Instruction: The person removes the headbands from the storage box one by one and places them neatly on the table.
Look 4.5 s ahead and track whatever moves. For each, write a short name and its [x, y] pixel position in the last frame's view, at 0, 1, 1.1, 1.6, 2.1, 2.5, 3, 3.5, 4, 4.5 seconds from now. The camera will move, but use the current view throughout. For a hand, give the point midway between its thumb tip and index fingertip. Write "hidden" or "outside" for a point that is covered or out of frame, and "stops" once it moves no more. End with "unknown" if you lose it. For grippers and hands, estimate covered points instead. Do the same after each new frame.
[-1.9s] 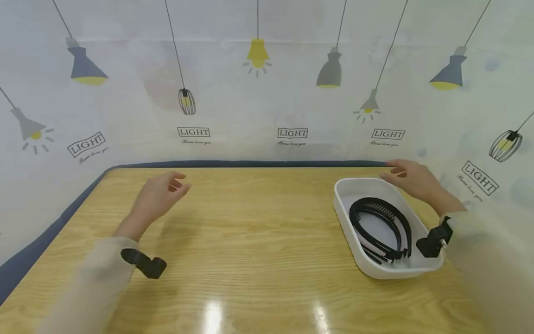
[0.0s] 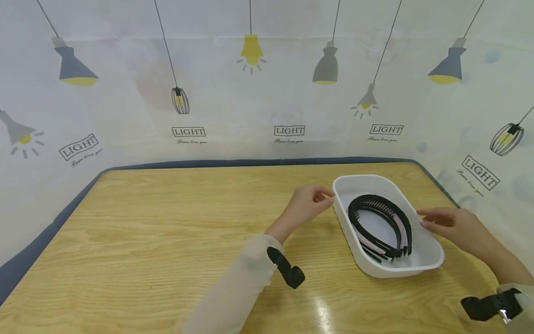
thin black toothed headband: [380, 224] [380, 224] [380, 224] [380, 224] [380, 224] [380, 224] [380, 224] [380, 221] [376, 213] [363, 205]
left hand: [332, 196] [359, 188] [360, 188] [365, 189] [366, 193] [362, 195] [362, 195] [361, 192] [355, 184] [343, 179]

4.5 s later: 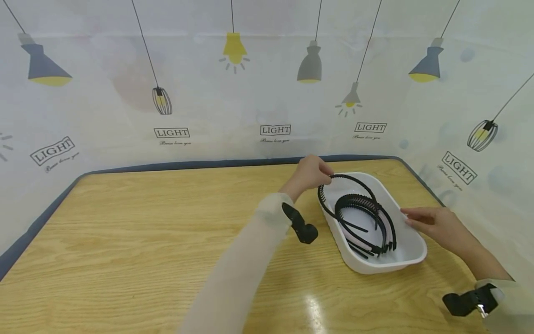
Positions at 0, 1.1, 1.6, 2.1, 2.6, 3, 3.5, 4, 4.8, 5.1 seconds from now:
thin black toothed headband: [349, 203] [295, 192] [270, 189] [249, 188] [229, 190] [214, 196] [201, 204] [192, 205] [183, 207] [183, 207]
left hand: [329, 177] [281, 170] [257, 167] [237, 166] [219, 169] [205, 177] [194, 183] [188, 183] [186, 184] [186, 187]

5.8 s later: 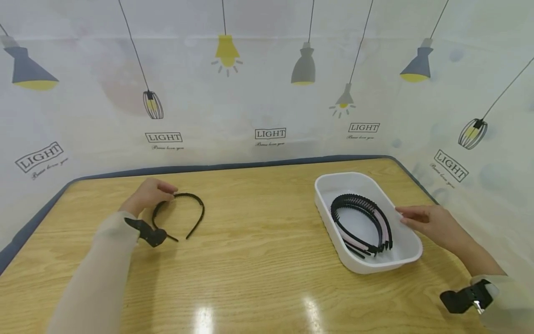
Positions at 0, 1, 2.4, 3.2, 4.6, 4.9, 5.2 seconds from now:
left hand: [181, 192] [215, 177] [269, 186] [291, 192] [331, 203] [338, 203] [340, 202]

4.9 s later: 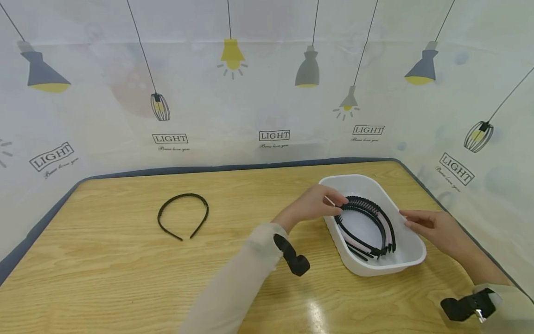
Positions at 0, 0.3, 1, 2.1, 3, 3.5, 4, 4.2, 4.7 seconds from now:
left hand: [341, 205] [343, 204] [347, 197] [353, 194] [353, 195] [347, 195] stops

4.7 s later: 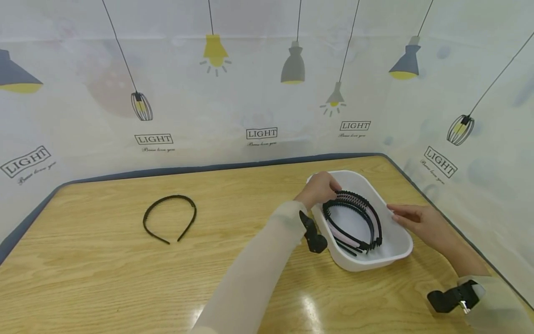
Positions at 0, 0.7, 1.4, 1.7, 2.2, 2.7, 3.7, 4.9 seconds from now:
black wavy ridged headband: [352, 219] [349, 217] [346, 208] [337, 203] [314, 199] [288, 197] [243, 203] [226, 210]
left hand: [335, 192] [333, 188] [331, 178] [323, 174] [302, 171] [278, 171] [235, 178] [222, 186]

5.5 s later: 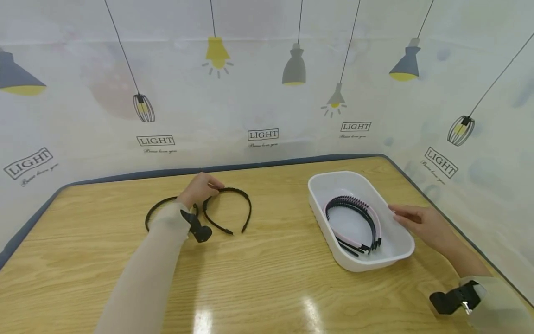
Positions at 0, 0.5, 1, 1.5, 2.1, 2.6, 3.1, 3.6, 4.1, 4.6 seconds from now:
left hand: [224, 188] [224, 188] [225, 189] [228, 184] [247, 179] [274, 182] [296, 187] [316, 191] [329, 192] [336, 192]

